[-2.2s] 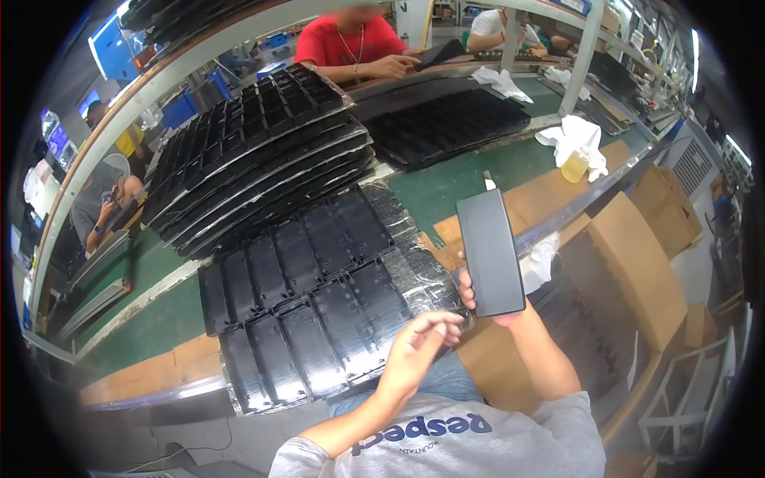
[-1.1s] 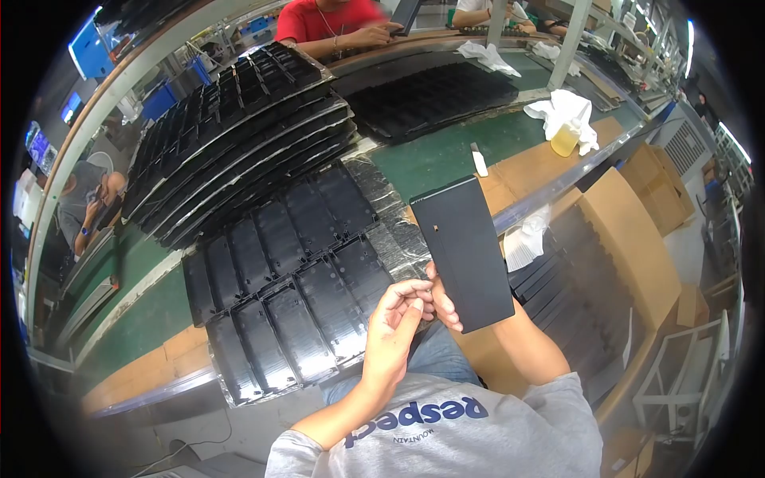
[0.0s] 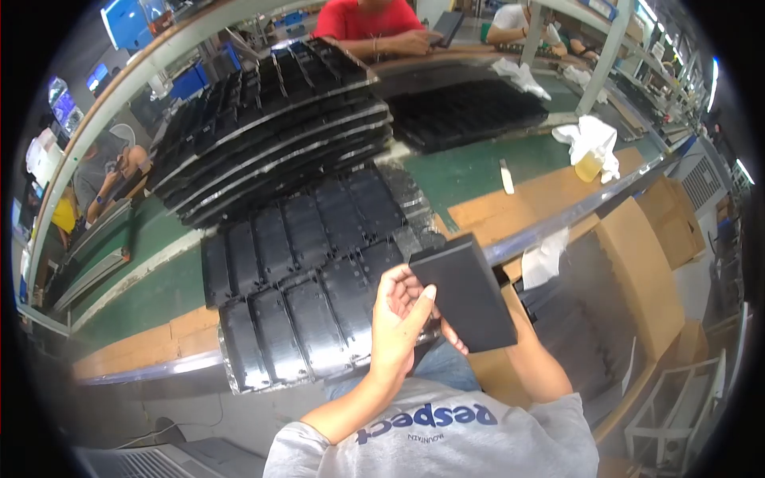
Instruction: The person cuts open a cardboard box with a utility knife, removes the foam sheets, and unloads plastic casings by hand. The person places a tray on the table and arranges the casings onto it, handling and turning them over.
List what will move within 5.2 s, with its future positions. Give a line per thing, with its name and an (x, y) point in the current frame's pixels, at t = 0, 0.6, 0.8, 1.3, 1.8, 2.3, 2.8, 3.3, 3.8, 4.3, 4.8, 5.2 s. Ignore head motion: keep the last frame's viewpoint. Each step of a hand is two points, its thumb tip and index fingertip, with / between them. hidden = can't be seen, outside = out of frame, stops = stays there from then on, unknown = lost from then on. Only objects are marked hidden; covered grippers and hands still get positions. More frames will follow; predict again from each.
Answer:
left hand: (432, 290)/(417, 265) (433, 300)/(430, 275) stops
right hand: (459, 301)/(438, 316) (468, 321)/(447, 322) (468, 321)/(448, 324) (469, 314)/(453, 324) (470, 308)/(459, 319) stops

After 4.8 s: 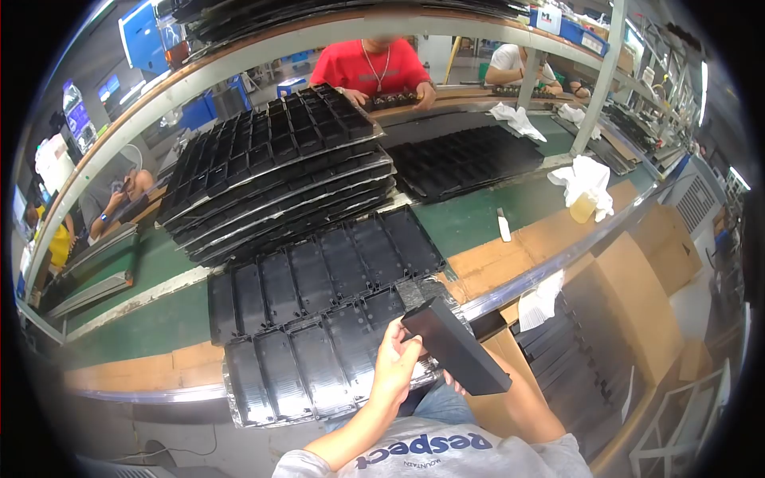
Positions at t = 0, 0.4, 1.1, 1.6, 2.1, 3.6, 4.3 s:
black plastic casing: (455, 345) (452, 346) (449, 346) (454, 345) (450, 351) (462, 313) (410, 322)
right hand: (450, 363)/(442, 367) (452, 352)/(440, 338) (471, 370)/(468, 324) (471, 377)/(470, 333) (470, 384)/(466, 343) (482, 343)/(484, 310) (421, 349)/(412, 322)

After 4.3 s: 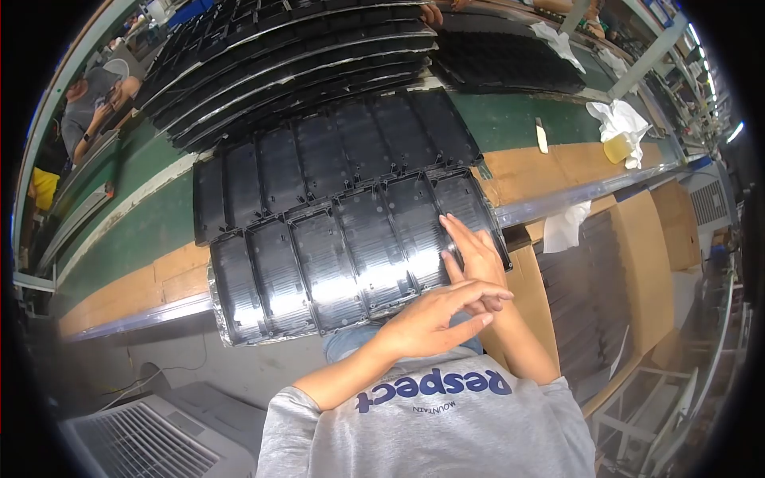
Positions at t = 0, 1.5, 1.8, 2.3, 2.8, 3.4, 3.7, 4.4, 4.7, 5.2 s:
black plastic casing: (420, 231) (457, 224) (453, 241) (453, 255) (459, 265) (467, 248) (424, 233) (412, 230) (413, 230) (429, 230)
left hand: (486, 318)/(503, 293) (396, 236)/(387, 206) (410, 242)/(413, 217) (411, 243)/(412, 227) (416, 253)/(421, 236) (379, 260)/(382, 231) (258, 288)/(257, 259) (258, 316)/(225, 284) (285, 349)/(265, 309) (287, 344)/(274, 333)
right hand: (454, 254)/(448, 219) (506, 233)/(495, 237) (501, 247)/(493, 252) (507, 263)/(502, 269) (517, 287)/(512, 292) (496, 277)/(500, 280) (428, 267)/(437, 267) (398, 261)/(390, 222) (399, 256)/(388, 220) (403, 253)/(392, 219)

